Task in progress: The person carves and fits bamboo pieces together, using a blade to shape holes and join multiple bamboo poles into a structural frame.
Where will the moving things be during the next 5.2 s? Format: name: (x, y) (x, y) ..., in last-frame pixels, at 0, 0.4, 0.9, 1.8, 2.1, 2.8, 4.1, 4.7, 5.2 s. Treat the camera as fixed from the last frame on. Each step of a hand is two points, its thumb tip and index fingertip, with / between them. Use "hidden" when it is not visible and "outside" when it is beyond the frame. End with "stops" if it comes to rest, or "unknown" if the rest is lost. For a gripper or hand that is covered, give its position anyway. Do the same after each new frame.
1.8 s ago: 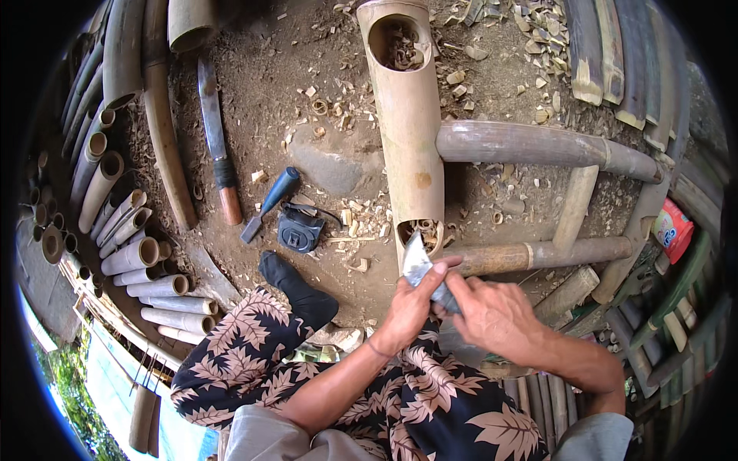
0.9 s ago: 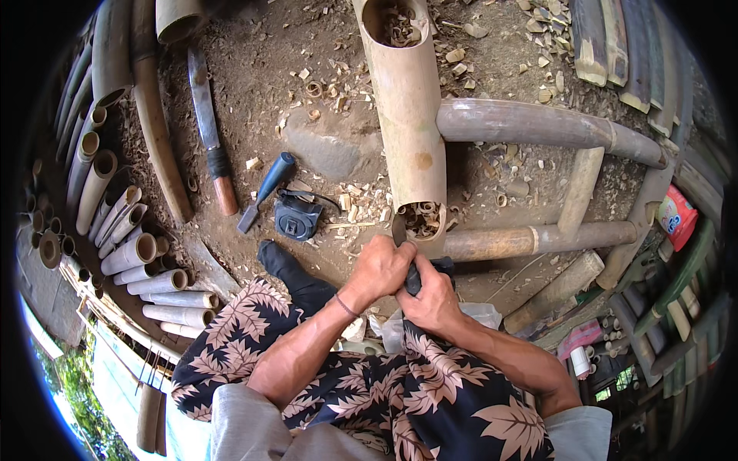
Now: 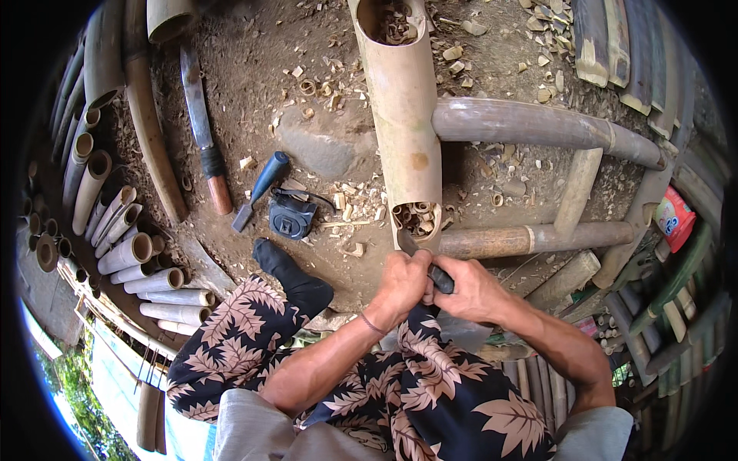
curved carving knife with dark handle: (436, 274) (452, 271) (425, 294) (438, 275) (420, 275) (440, 261) (473, 213) (456, 280) (369, 272)
left hand: (426, 248)/(429, 274) (449, 242)/(463, 255) (424, 264)/(441, 266) (433, 250)/(438, 273) (417, 248)/(416, 273) (440, 234)/(440, 264) (405, 208)/(424, 206) (434, 330)/(427, 274) (333, 299)/(336, 274)
right hand: (431, 293)/(428, 274) (470, 291)/(464, 260) (439, 314)/(437, 282) (439, 297)/(443, 277) (411, 293)/(420, 271) (443, 279)/(446, 246) (431, 240)/(434, 233) (447, 269)/(440, 271) (391, 260)/(372, 260)

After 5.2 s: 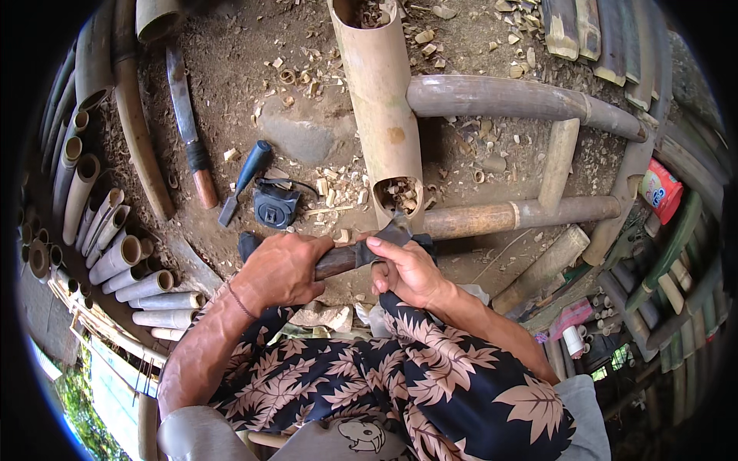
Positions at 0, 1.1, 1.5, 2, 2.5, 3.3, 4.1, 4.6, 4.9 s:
curved carving knife with dark handle: (355, 255) (355, 254) (384, 281) (384, 265) (388, 275) (418, 259) (376, 263) (415, 255) (439, 265)
left hand: (321, 284)/(322, 258) (319, 280)/(318, 253) (353, 305)/(356, 273) (365, 298)/(361, 277) (358, 294)/(358, 263) (400, 300)/(387, 276) (338, 279)/(338, 265) (412, 296)/(401, 277) (441, 304)/(427, 260)
right hand: (376, 241)/(358, 242) (381, 240)/(361, 239) (392, 266)/(383, 265) (391, 242)/(383, 249) (402, 251)/(388, 255) (408, 244)/(401, 248) (392, 252)/(375, 251) (410, 229)/(404, 241) (425, 259)/(427, 246)

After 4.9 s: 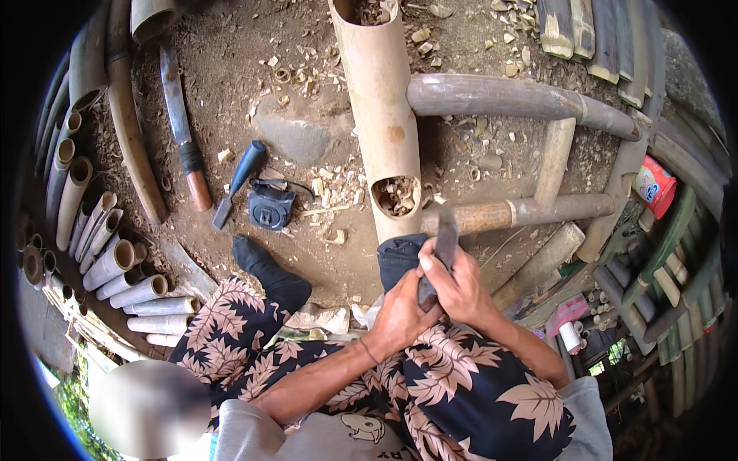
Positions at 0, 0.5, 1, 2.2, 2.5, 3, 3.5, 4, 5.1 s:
curved carving knife with dark handle: (436, 265) (466, 211) (409, 249) (351, 267) (358, 261) (416, 252) (511, 269) (495, 272) (500, 277)
left hand: (439, 304)/(423, 260) (437, 213)/(463, 216) (402, 234)/(407, 260) (315, 295)/(313, 264) (335, 291)/(336, 271) (431, 291)/(413, 268) (430, 253)/(429, 211) (396, 207)/(364, 170) (397, 92)/(329, 84)
right hand: (422, 259)/(423, 246) (474, 236)/(469, 215) (401, 267)/(405, 257) (384, 250)/(352, 250) (379, 250)/(363, 254) (413, 228)/(408, 242) (504, 244)/(513, 249) (498, 254)/(511, 242) (626, 77)/(646, 96)

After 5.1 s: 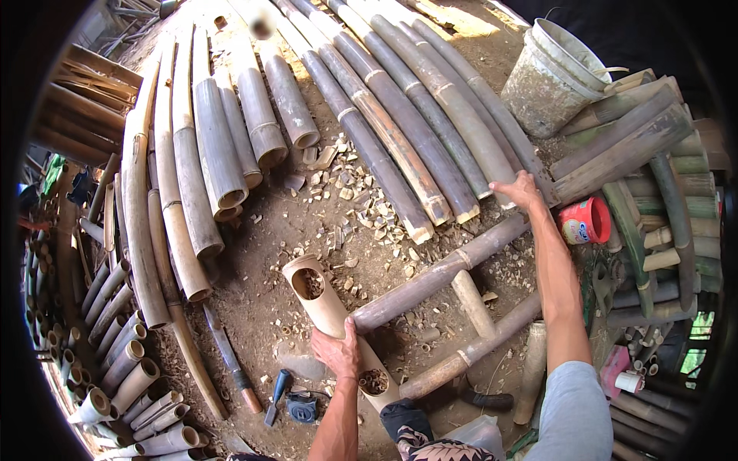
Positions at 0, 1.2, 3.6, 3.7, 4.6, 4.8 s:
curved carving knife with dark handle: (482, 398) hidden hidden hidden (456, 375) (457, 405)
long brown bamboo pole: (444, 92) (507, 433) outside hidden outside outside
right hand: (490, 186)/(521, 172) (443, 427)/(448, 394) unknown

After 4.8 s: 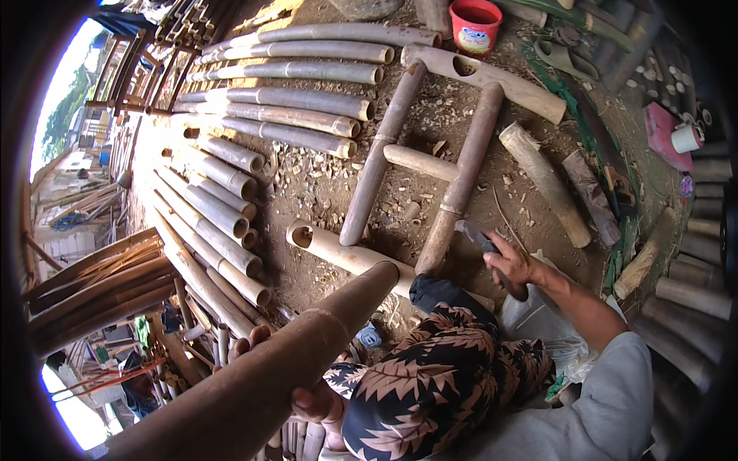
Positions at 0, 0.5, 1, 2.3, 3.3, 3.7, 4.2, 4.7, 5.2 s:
curved carving knife with dark handle: (496, 259) (413, 264) (436, 276) (464, 210) (464, 210) (464, 210) (464, 210) (473, 208) (396, 265)
long brown bamboo pole: (283, 363) (325, 338) (323, 344) (329, 352) (307, 146) (345, 132) (328, 60) stops
left hand: (298, 393)/(215, 356) (290, 423)/(218, 369) (303, 438)/(216, 373) (352, 349)/(296, 314) (379, 191)/(384, 183) (353, 158)/(368, 147) (408, 293)/(408, 303) (420, 275)/(411, 276) (419, 277)/(409, 278)
right hand: (487, 256)/(482, 248) (393, 257)/(391, 263) (426, 263)/(426, 271) (331, 409)/(282, 379) (509, 326)/(521, 282) (477, 260)/(490, 224) (366, 63)/(360, 44) (493, 220)/(493, 192) (413, 251)/(422, 251)

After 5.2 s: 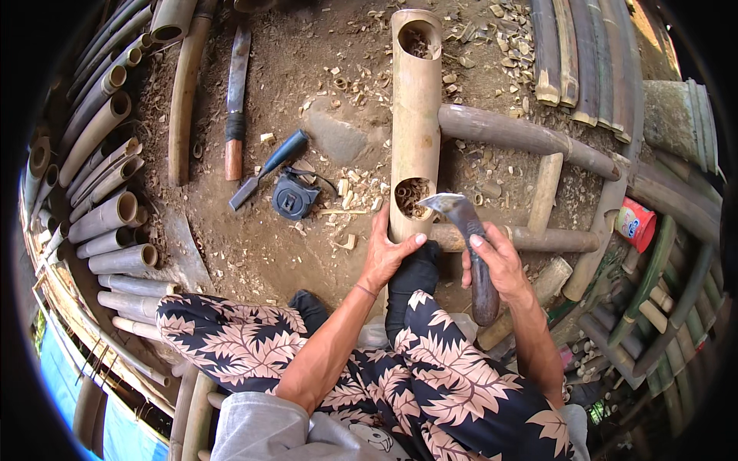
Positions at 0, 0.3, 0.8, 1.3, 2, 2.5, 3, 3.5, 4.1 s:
curved carving knife with dark handle: (475, 248) (446, 256) (444, 246) (436, 239) (491, 196) (461, 156) (501, 184) (504, 192) (481, 278)
blue-handled chisel: (270, 168) (270, 168) (270, 168) (270, 168) (270, 168) (270, 168) (270, 168) (270, 168) (260, 151)
left hand: (424, 238)/(393, 203) (423, 241)/(391, 207) (419, 224)/(392, 210) (421, 216)/(384, 209) (399, 216)/(381, 203) (418, 196)/(392, 208) (429, 234)/(390, 214) (422, 227)/(389, 214) (262, 155)/(254, 142)
right hand: (475, 238)/(467, 238) (438, 245)/(437, 255) (435, 231)/(435, 241) (441, 224)/(434, 232) (470, 191)/(477, 184) (441, 146)/(447, 156) (487, 171)/(493, 174) (504, 172)/(508, 174) (478, 289)/(479, 269)

